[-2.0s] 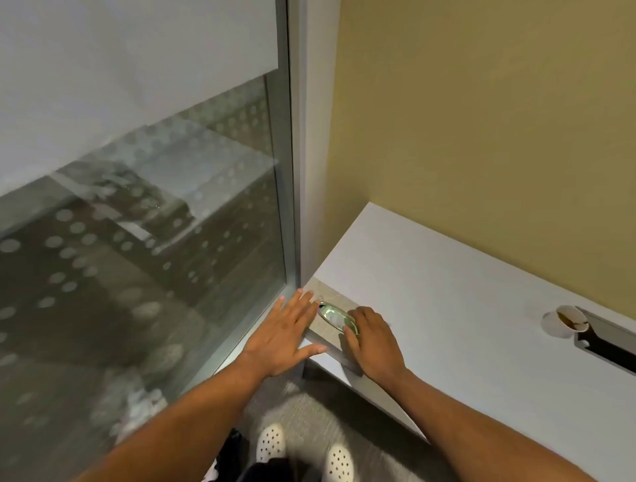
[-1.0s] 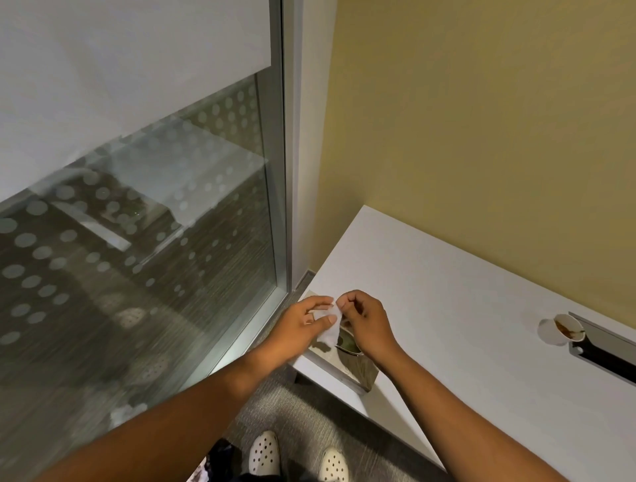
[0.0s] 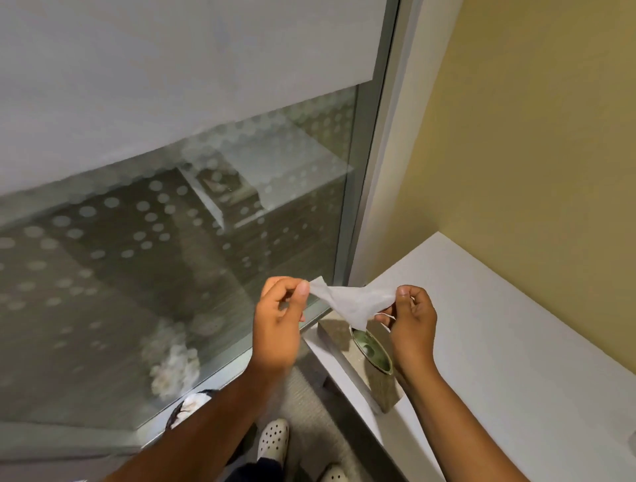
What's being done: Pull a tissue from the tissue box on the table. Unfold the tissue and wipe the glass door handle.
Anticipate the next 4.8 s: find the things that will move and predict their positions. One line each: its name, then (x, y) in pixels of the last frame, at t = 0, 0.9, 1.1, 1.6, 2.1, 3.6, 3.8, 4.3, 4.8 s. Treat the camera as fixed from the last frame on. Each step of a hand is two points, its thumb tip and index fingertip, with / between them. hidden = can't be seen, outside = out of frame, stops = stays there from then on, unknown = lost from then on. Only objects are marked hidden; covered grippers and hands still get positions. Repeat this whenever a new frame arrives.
white tissue: (354, 302) (142, 398) outside outside outside outside outside outside outside
left hand: (302, 285)/(311, 290) (104, 373)/(94, 387) outside outside outside outside outside outside unknown
right hand: (403, 290)/(395, 288) (115, 338)/(123, 351) outside outside outside outside outside outside outside

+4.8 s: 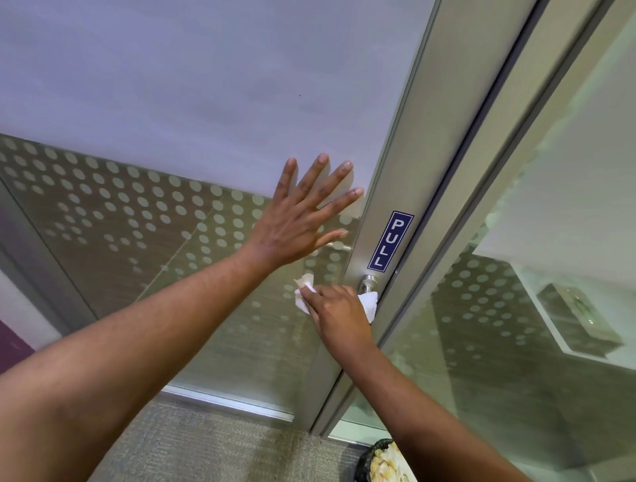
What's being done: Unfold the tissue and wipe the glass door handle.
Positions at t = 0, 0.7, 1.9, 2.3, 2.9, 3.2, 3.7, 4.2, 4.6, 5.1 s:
white tissue: (310, 296) (307, 296) (324, 307) (340, 312) (350, 310) (353, 307) (347, 319) (306, 298) (310, 316) (309, 318)
right hand: (310, 301)/(304, 286) (310, 298)/(307, 287) (329, 306)/(323, 294) (350, 308)/(347, 299) (364, 301)/(371, 299) (370, 301)/(372, 299) (362, 317)/(362, 307) (306, 302)/(311, 288) (313, 315)/(315, 299) (319, 313)/(318, 298)

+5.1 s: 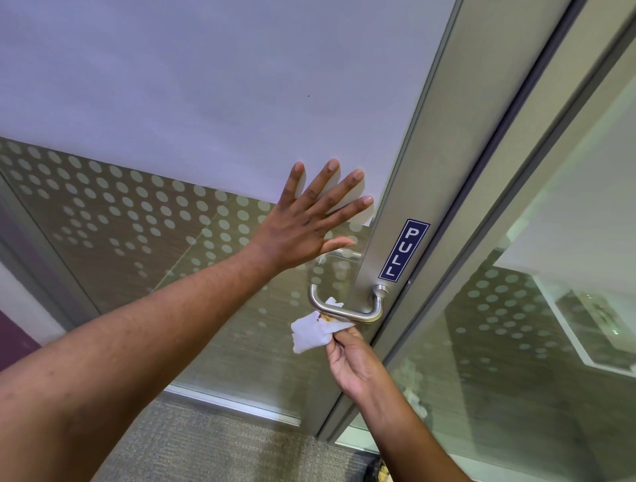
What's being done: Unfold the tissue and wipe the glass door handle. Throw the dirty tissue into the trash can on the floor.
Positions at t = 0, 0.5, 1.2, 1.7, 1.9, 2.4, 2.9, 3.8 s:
white tissue: (317, 330) (387, 339) (429, 388) (480, 430) (485, 436) (497, 433) (507, 440) (466, 470)
left hand: (352, 239)/(363, 190) (354, 241)/(358, 196) (389, 378)/(393, 383) (440, 406)/(444, 408) (469, 401)/(487, 414) (489, 427)/(496, 411) (496, 448)/(494, 434) (452, 470)/(452, 458)
right hand: (328, 325)/(326, 309) (389, 339)/(386, 322) (464, 387)/(458, 383) (523, 420)/(516, 414) (496, 438)/(482, 424) (514, 442)/(512, 422) (538, 445)/(536, 419) (472, 475)/(469, 465)

